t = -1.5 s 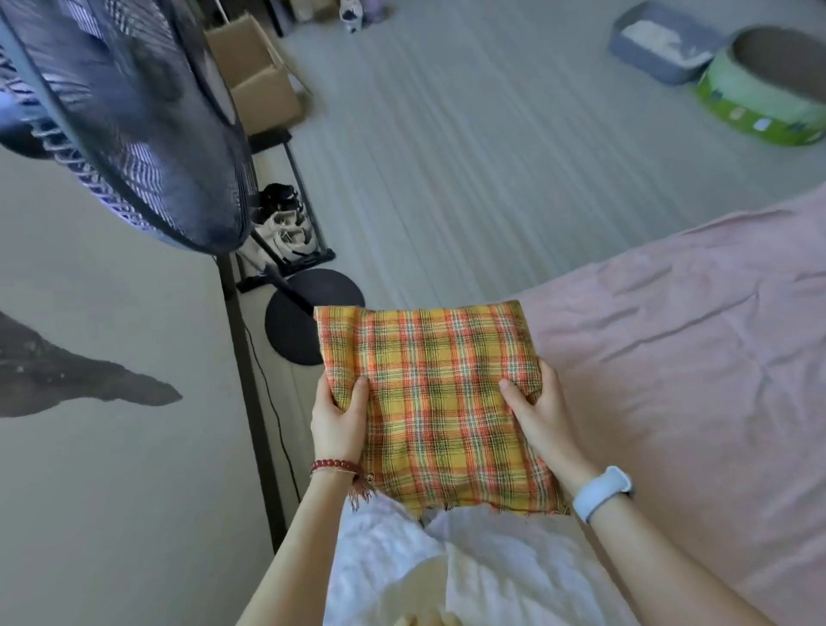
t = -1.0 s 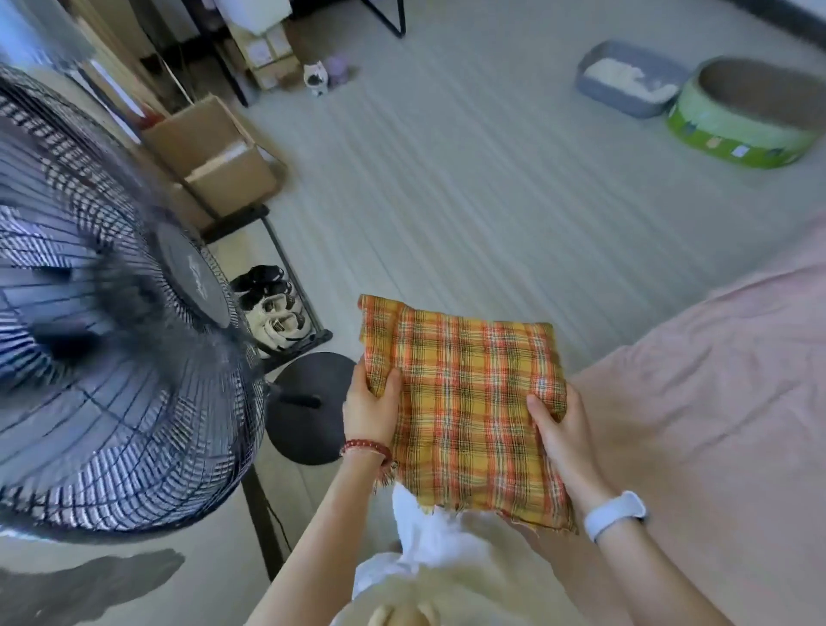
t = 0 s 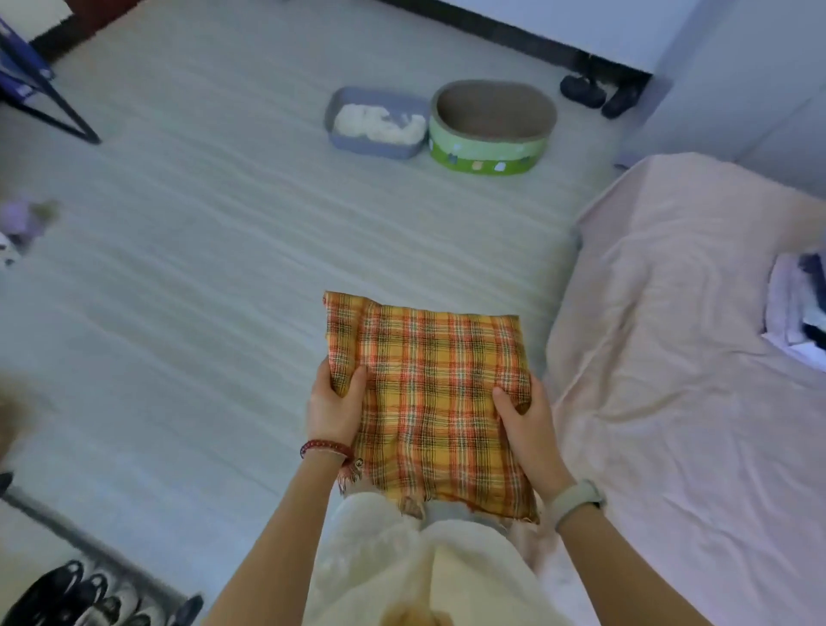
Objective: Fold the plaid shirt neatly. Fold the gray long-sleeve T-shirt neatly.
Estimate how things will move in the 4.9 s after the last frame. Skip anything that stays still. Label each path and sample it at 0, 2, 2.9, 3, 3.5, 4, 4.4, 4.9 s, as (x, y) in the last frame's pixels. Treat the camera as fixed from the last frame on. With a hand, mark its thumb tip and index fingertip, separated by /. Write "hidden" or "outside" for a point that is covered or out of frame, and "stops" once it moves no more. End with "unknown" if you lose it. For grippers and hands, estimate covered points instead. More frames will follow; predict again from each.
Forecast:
yellow plaid shirt: (431, 404) outside outside stops
left hand: (361, 363)/(350, 355) outside outside outside (727, 466)/(761, 498) outside outside outside
right hand: (492, 382)/(507, 362) outside outside outside (642, 519)/(645, 554) outside outside outside

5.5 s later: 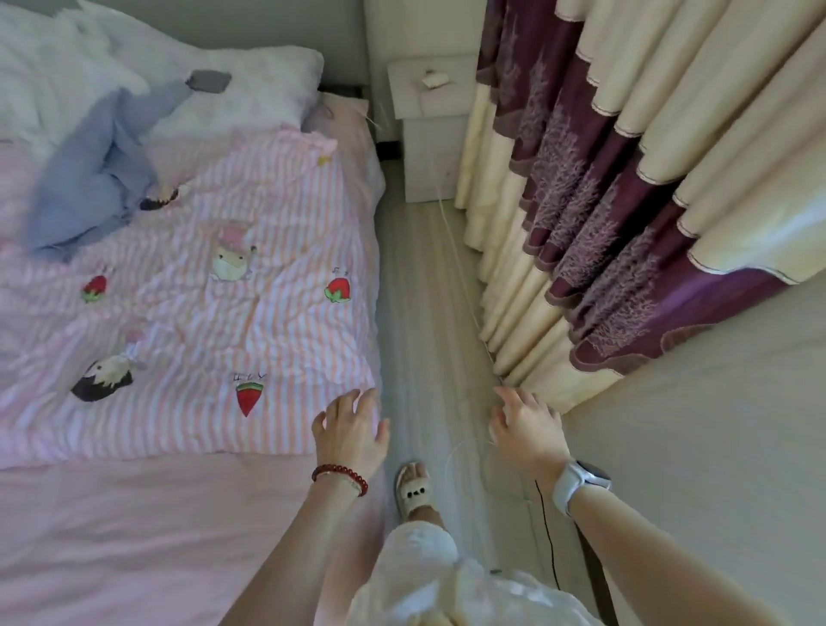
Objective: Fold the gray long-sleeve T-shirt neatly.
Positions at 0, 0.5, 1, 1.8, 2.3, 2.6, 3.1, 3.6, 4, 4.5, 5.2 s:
gray long-sleeve shirt with black lettering: (93, 174) (93, 174) (93, 174) (87, 148) (103, 94) (139, 48) (124, 27) (183, 205) (188, 217) (194, 213) (184, 134)
left hand: (381, 415)/(370, 383) (308, 221)/(291, 210) (189, 150)/(168, 152) (77, 154)/(78, 165) (83, 85)/(61, 97) (126, 58)/(135, 71) outside (168, 240)/(159, 273) (212, 257)/(219, 257) (201, 250)/(198, 261) (146, 166)/(146, 157)
right hand: (499, 407)/(495, 384) (393, 196)/(388, 187) (249, 102)/(238, 104) (123, 141)/(94, 125) (98, 78)/(95, 76) outside outside (172, 169)/(160, 173) (168, 214)/(146, 214) (134, 266)/(131, 264) (147, 89)/(151, 80)

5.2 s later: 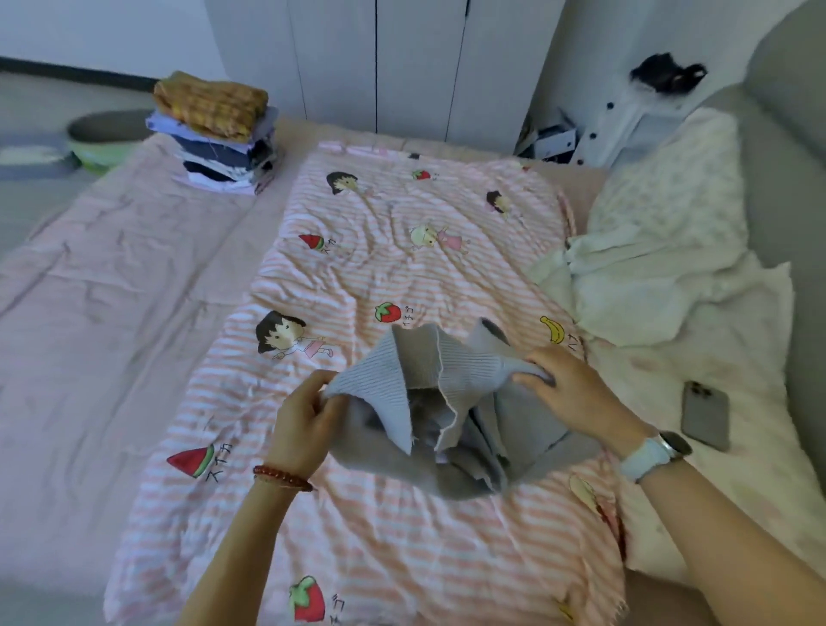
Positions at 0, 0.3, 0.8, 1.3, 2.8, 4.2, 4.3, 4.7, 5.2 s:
gray long-sleeve shirt with black lettering: (452, 419) (425, 479) (382, 515) (391, 383) (381, 408) (384, 410) (384, 410) (406, 393) (407, 392)
left hand: (343, 386)/(351, 388) (240, 355)/(247, 386) (195, 264)/(177, 316) (349, 247)/(343, 258) (261, 476)/(264, 489) (476, 381)/(477, 366) (484, 378)/(488, 365) (525, 370)/(524, 375) (553, 389)/(553, 381)
right hand: (514, 375)/(522, 381) (716, 394)/(676, 362) (604, 308)/(598, 294) (453, 263)/(457, 276) (383, 507)/(387, 469) (568, 430)/(564, 432) (514, 436)/(521, 434) (573, 433)/(577, 438) (549, 449)/(580, 448)

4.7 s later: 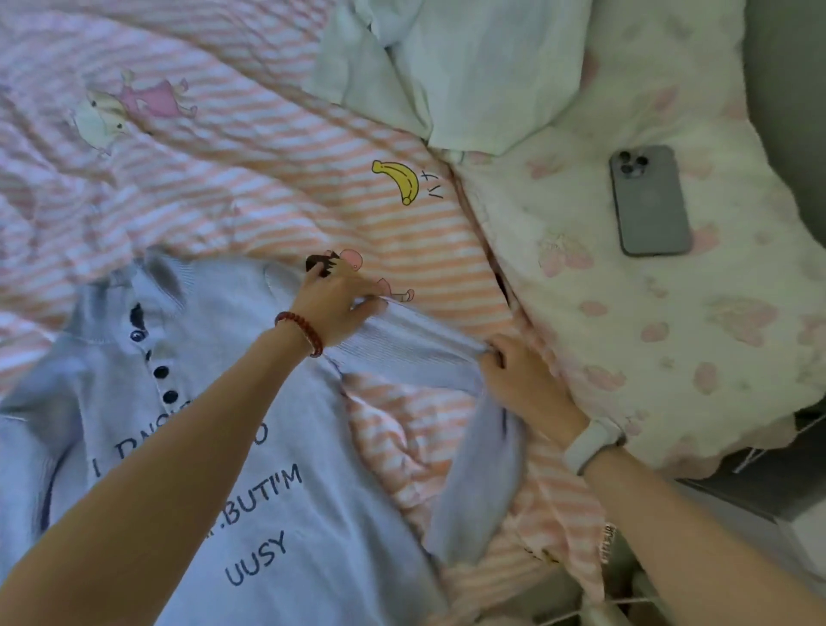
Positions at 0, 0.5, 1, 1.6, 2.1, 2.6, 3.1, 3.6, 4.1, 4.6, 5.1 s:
gray long-sleeve shirt with black lettering: (219, 458) (220, 453) (211, 475) (213, 494) (237, 473) (256, 446) (152, 536) (199, 500) (216, 490) (203, 498) (215, 502)
left hand: (380, 292)/(384, 294) (433, 290)/(430, 272) (363, 367)/(381, 362) outside outside outside outside (54, 515)/(71, 461) (36, 437)/(22, 436) (156, 502)/(130, 451) (168, 506)/(145, 463)
right hand: (482, 352)/(489, 367) (461, 390)/(501, 356) (453, 372)/(467, 387) (266, 533)/(255, 498) (241, 570)/(221, 526) outside/(204, 586) outside (109, 571)/(119, 584) (234, 544)/(223, 563) (299, 528)/(321, 560) (352, 549)/(381, 507)

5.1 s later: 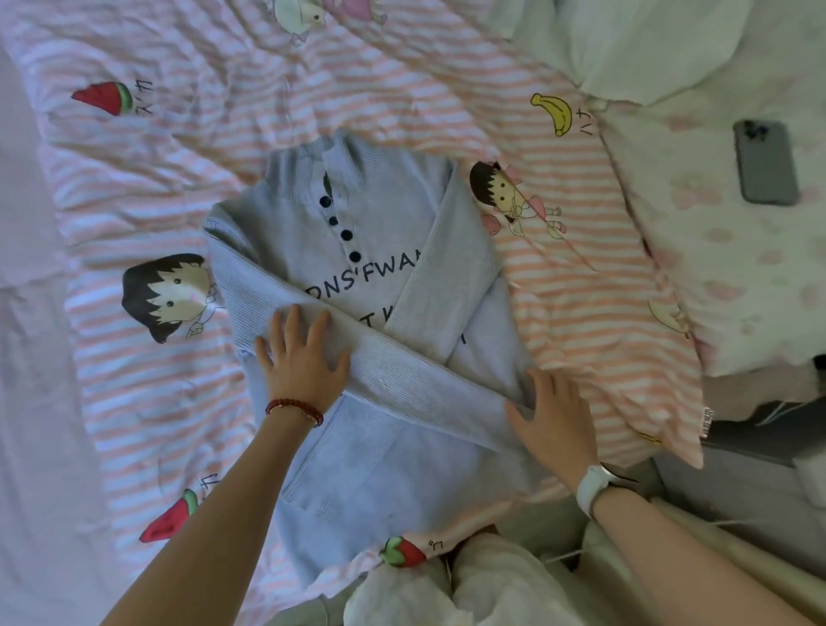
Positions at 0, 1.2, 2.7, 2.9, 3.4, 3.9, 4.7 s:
gray long-sleeve shirt with black lettering: (381, 355) (385, 330) (405, 387) (382, 307) (376, 297) (384, 304) (378, 311)
left hand: (344, 350)/(322, 313) (254, 245)/(249, 241) (279, 339)/(254, 344) (237, 240)/(217, 239) (267, 375)/(266, 354) (358, 297)/(337, 265) (411, 336)/(388, 306)
right hand: (508, 401)/(528, 374) (437, 201)/(441, 191) (472, 266)/(469, 256) (465, 167)/(462, 151) (513, 302)/(505, 292) (399, 290)/(387, 256) (493, 267)/(503, 270)

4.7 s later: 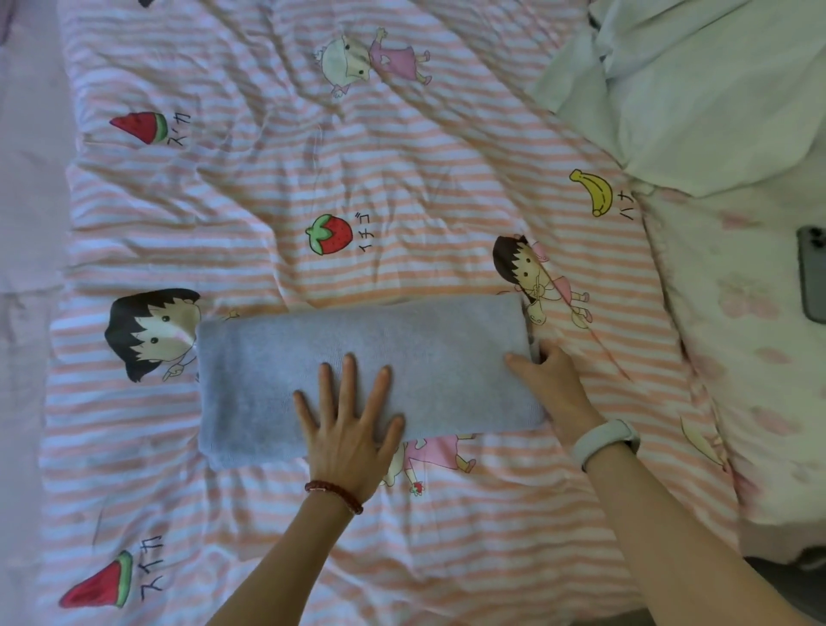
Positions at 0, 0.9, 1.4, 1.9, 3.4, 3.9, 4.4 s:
gray long-sleeve shirt with black lettering: (372, 377) (277, 378) (293, 376) (285, 374) outside outside outside
left hand: (400, 417)/(382, 375) (188, 363)/(227, 344) (255, 384)/(186, 354) (192, 403)/(152, 362) outside outside outside
right hand: (504, 352)/(514, 355) (274, 355)/(270, 331) (301, 365)/(278, 341) (248, 378)/(251, 339) (158, 597)/(191, 506) outside outside

